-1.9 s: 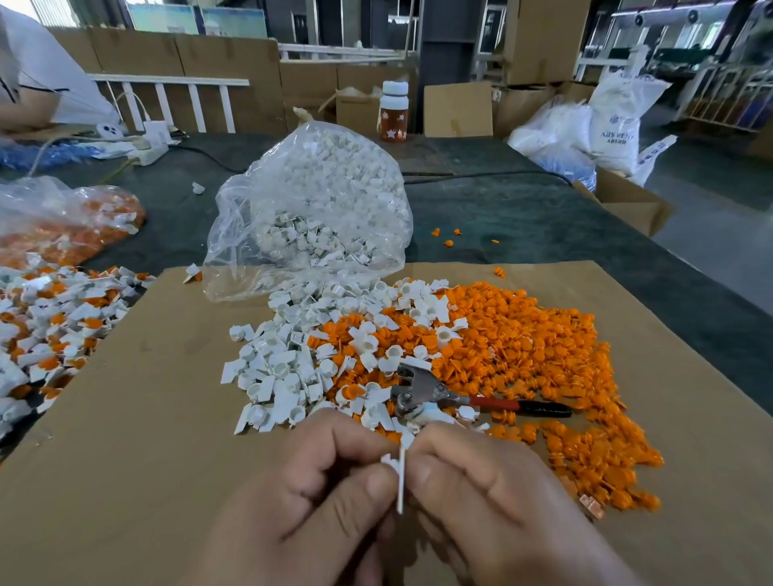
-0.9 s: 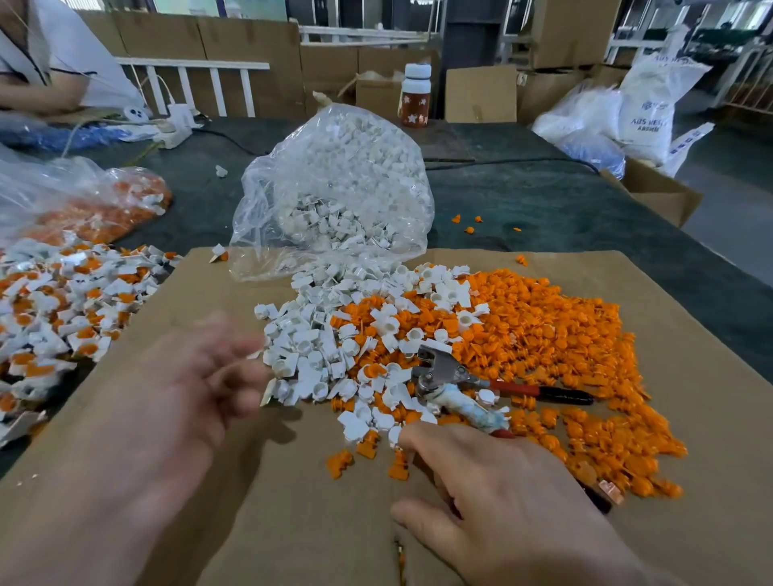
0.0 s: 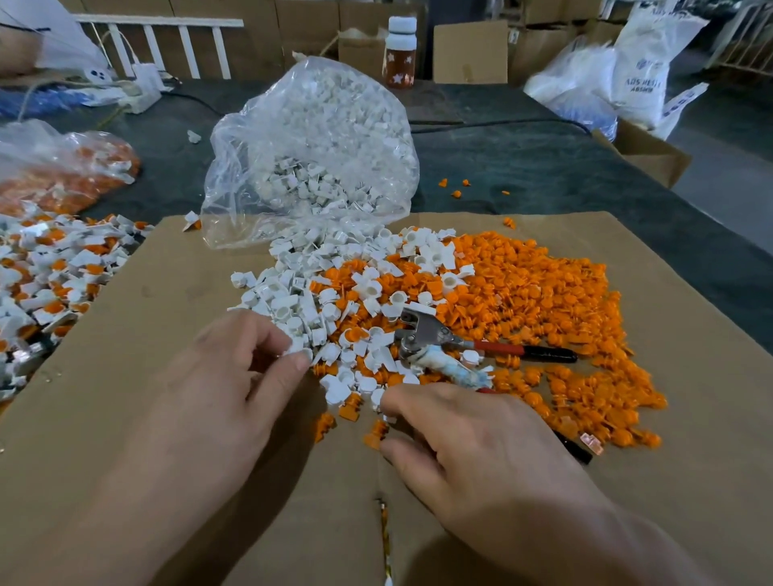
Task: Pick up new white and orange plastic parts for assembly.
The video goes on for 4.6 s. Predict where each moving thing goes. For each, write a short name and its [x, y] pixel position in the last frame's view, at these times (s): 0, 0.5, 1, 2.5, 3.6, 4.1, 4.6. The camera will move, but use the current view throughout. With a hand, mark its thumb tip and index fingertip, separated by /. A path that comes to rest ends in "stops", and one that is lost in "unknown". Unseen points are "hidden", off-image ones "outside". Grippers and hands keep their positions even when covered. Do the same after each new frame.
white plastic part: [336, 388] [338, 430] [341, 429] [363, 372] [372, 389] [379, 402] [385, 407]
orange plastic part: [324, 425] [324, 425] [357, 495] [398, 387] [386, 397] [394, 415] [398, 427]
left hand: [296, 349]/[293, 348] [336, 413]/[332, 403] [343, 449]/[339, 420] [374, 403]/[370, 365] [391, 424]/[385, 393] [396, 435]/[399, 400] [401, 435]/[411, 403]
right hand: [372, 434]/[374, 406] [351, 458]/[357, 428] [343, 515]/[345, 478] [416, 393]/[395, 372] [396, 397]/[385, 394] [399, 411]/[383, 393] [398, 413]/[398, 400]

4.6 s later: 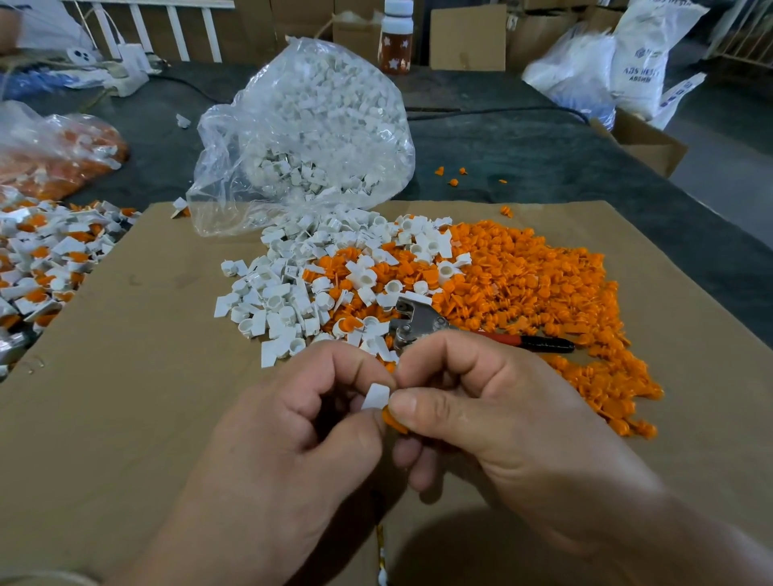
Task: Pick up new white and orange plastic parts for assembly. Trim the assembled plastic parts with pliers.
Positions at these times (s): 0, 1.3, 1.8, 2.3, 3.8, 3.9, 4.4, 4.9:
red and black handled pliers: [461, 346] [467, 353] [471, 348] [442, 372] [443, 393] [445, 388] [445, 354] [453, 348]
white plastic part: [379, 399] [326, 349] [328, 343] [314, 334] [332, 348] [320, 342] [350, 367] [379, 385]
orange plastic part: [393, 419] [334, 351] [335, 344] [327, 338] [344, 359] [335, 350] [363, 374] [391, 380]
left hand: [396, 427]/[406, 394] [332, 386]/[332, 356] [334, 376]/[335, 344] [335, 376]/[322, 339] [326, 366]/[335, 344] [317, 364]/[325, 341] [358, 387]/[356, 381] [385, 387]/[382, 378]
right hand: [393, 405]/[393, 391] [461, 400]/[459, 301] [477, 371]/[456, 312] [453, 402]/[417, 338] [408, 417]/[433, 414] [404, 412]/[427, 392] [406, 378]/[422, 332] [395, 377]/[394, 393]

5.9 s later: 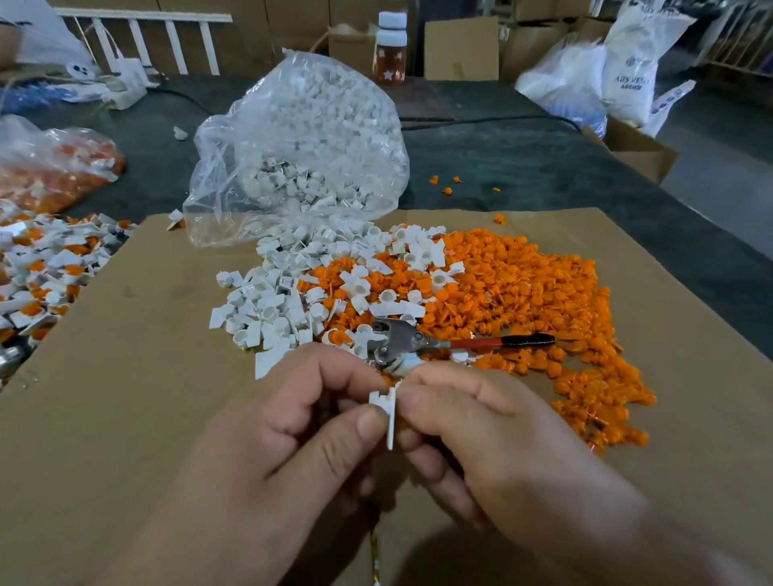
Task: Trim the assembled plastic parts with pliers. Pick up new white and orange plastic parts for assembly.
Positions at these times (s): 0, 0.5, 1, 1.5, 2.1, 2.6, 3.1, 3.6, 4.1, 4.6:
white plastic part: hidden [317, 403] [317, 403] [338, 414] [332, 390] [338, 394] [346, 394] [358, 390] [360, 390] [362, 400]
orange plastic part: hidden hidden hidden hidden hidden [390, 384] [388, 384] [382, 387] [378, 394] [377, 402]
right hand: [391, 391]/[398, 455] [363, 439]/[383, 422] [352, 448]/[340, 382] [336, 456]/[359, 404] [367, 415]/[380, 410] [398, 371]/[374, 388] [397, 380]/[366, 379] [398, 378]/[376, 377] [382, 394]/[375, 386] [383, 416]/[376, 406]

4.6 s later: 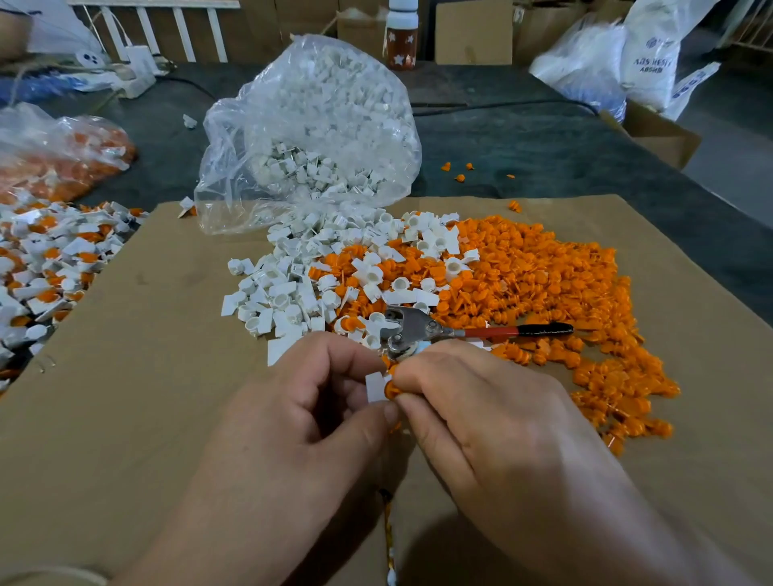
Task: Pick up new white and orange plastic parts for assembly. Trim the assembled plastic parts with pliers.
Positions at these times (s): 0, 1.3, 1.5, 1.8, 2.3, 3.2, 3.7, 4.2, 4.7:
red and black handled pliers: [459, 343] [459, 343] [459, 354] [459, 354] [440, 366] [440, 370] [444, 372] [455, 383] [453, 386]
white plastic part: [378, 387] [363, 373] [322, 339] [322, 339] [310, 325] [306, 330] [319, 333] [334, 344] [335, 342]
orange plastic part: [393, 389] [379, 383] [334, 343] [332, 340] [324, 327] [323, 336] [336, 342] [351, 353] [353, 353]
left hand: [399, 426]/[388, 360] [376, 412]/[371, 375] [335, 386]/[333, 341] [331, 378]/[334, 341] [325, 356]/[317, 328] [309, 356]/[310, 332] [327, 353]/[323, 329] [325, 354]/[325, 334] [338, 373]/[346, 350]
right hand: [398, 404]/[391, 394] [423, 366]/[416, 341] [463, 383]/[453, 300] [477, 389]/[456, 312] [446, 401]/[434, 340] [442, 402]/[425, 340] [448, 402]/[428, 340] [445, 406]/[461, 397] [452, 409]/[478, 415]

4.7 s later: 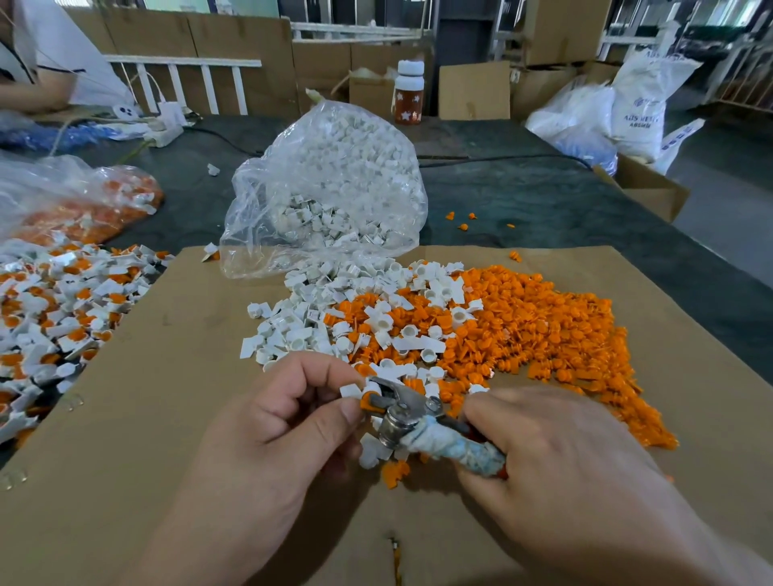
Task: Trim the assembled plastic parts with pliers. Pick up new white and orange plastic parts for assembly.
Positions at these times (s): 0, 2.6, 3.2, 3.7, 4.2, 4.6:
red and black handled pliers: [461, 435] [473, 391] stops
white plastic part: [355, 393] [426, 463] hidden hidden hidden hidden
orange plastic part: [370, 402] [442, 463] hidden hidden hidden hidden
white plastic part: hidden hidden [373, 452] [373, 452] [377, 450] [390, 417]
orange plastic part: [395, 472] [395, 472] [395, 472] [395, 472] [397, 475] [421, 431]
left hand: [356, 422]/[362, 398] [408, 477]/[407, 445] unknown
right hand: [460, 458]/[485, 464] [424, 445]/[445, 500] [419, 453]/[430, 460] [385, 478]/[388, 411] [371, 475]/[392, 449] [403, 449]/[426, 432]

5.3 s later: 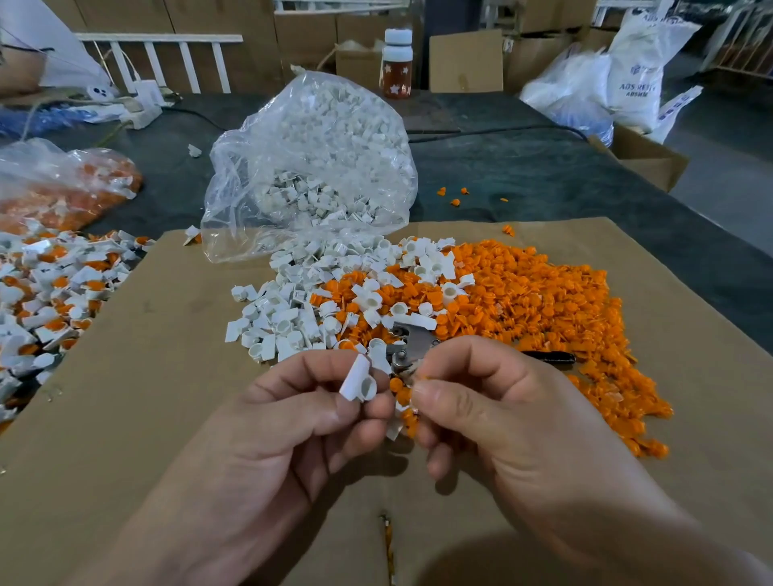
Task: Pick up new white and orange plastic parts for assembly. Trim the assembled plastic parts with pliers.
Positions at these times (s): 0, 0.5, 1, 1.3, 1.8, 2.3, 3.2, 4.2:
red and black handled pliers: [461, 364] [461, 364] [461, 364] [461, 364] [461, 364] [461, 364] [463, 373] [440, 391]
white plastic part: [359, 381] [381, 392] [384, 403] [385, 408] [388, 422] [394, 433] [341, 381] [312, 354]
orange plastic part: [418, 383] [399, 399] [400, 404] [397, 414] [402, 440] [411, 452] [349, 382] [325, 360]
left hand: [372, 435]/[373, 385] [399, 468]/[386, 400] [408, 456]/[405, 420] [404, 448]/[408, 421] [418, 473]/[404, 429] [419, 485]/[406, 445] [359, 424]/[355, 392] [328, 400]/[320, 371]
right hand: [424, 394]/[413, 386] [404, 414]/[397, 404] [394, 418]/[397, 416] [396, 420]/[395, 419] [396, 417]/[388, 404] [404, 434]/[388, 408] [475, 409]/[464, 325] [448, 433]/[434, 377]

